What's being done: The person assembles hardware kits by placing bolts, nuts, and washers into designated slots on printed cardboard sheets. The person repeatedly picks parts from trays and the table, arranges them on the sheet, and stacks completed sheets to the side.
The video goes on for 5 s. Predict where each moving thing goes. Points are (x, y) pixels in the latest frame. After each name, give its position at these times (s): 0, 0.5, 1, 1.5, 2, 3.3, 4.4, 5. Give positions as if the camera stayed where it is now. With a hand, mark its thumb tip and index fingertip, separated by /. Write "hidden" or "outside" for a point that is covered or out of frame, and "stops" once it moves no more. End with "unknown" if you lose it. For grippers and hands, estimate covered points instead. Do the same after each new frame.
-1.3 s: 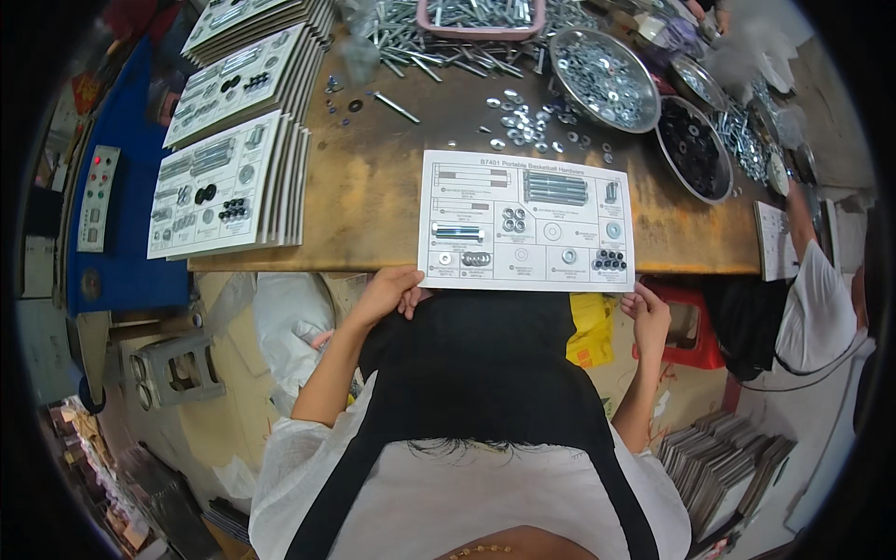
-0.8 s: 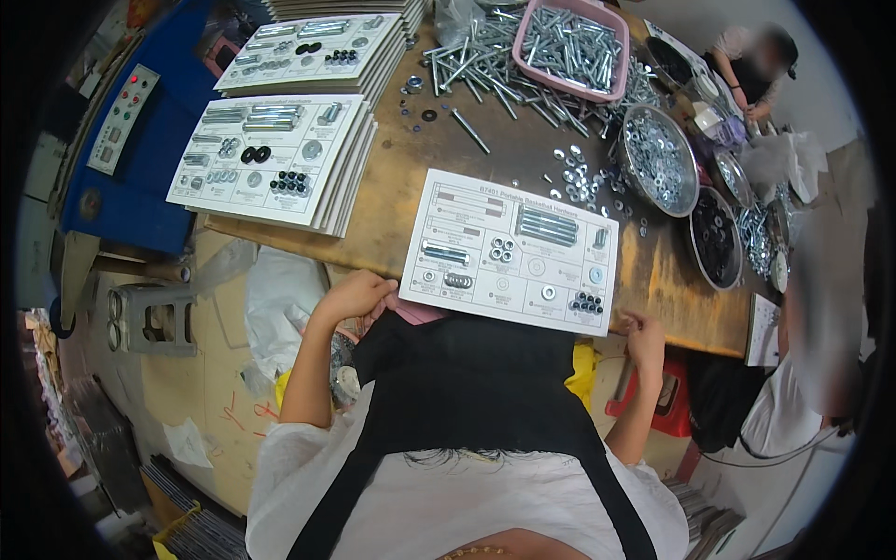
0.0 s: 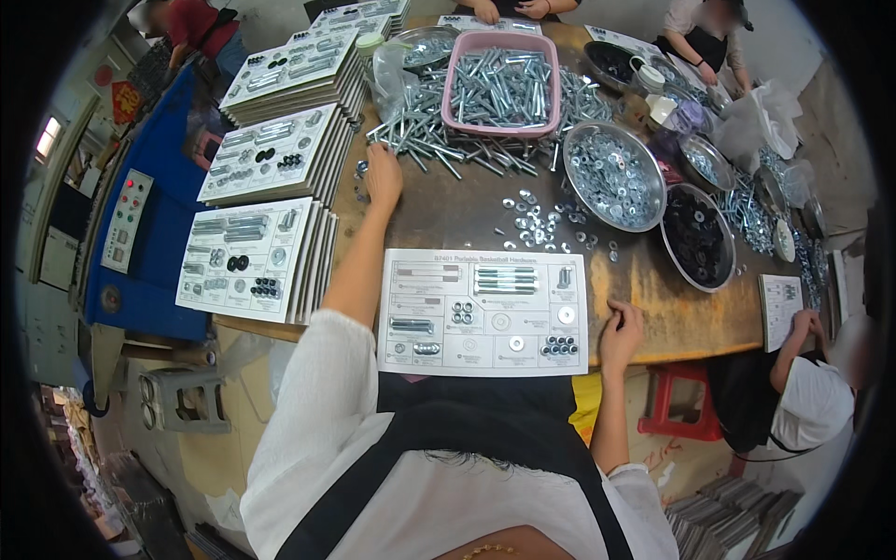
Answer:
bunch of long silver bolts: hidden (407, 190) (413, 252) (435, 277) (422, 282) stops
long silver bolt: hidden hidden (495, 240) (468, 256) (425, 266) stops
left hand: (396, 154)/(392, 153) (409, 206)/(407, 215) (412, 270)/(404, 263) (429, 282)/(429, 273) (400, 270)/(405, 259) (415, 278)/(415, 256) (377, 319)/(382, 322) (374, 312)/(382, 317)
right hand: (620, 313)/(616, 305) (614, 303)/(611, 291) (493, 238)/(481, 237) (476, 266)/(468, 253) (460, 260)/(450, 254) (482, 253)/(474, 241) (513, 127)/(511, 125) (426, 298)/(425, 292)

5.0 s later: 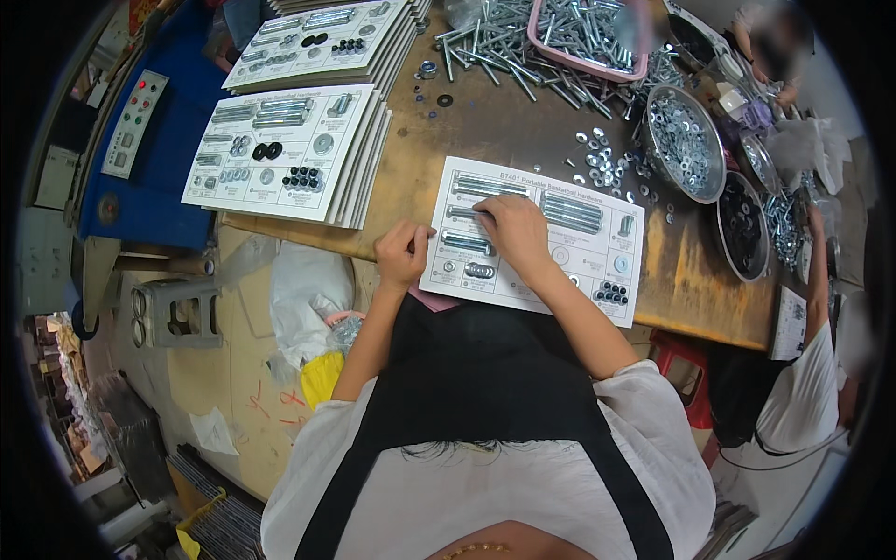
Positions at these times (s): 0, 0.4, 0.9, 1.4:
right hand: (482, 218)/(482, 212) (501, 206)/(499, 189) (670, 154)/(683, 149) (662, 148)/(661, 153)

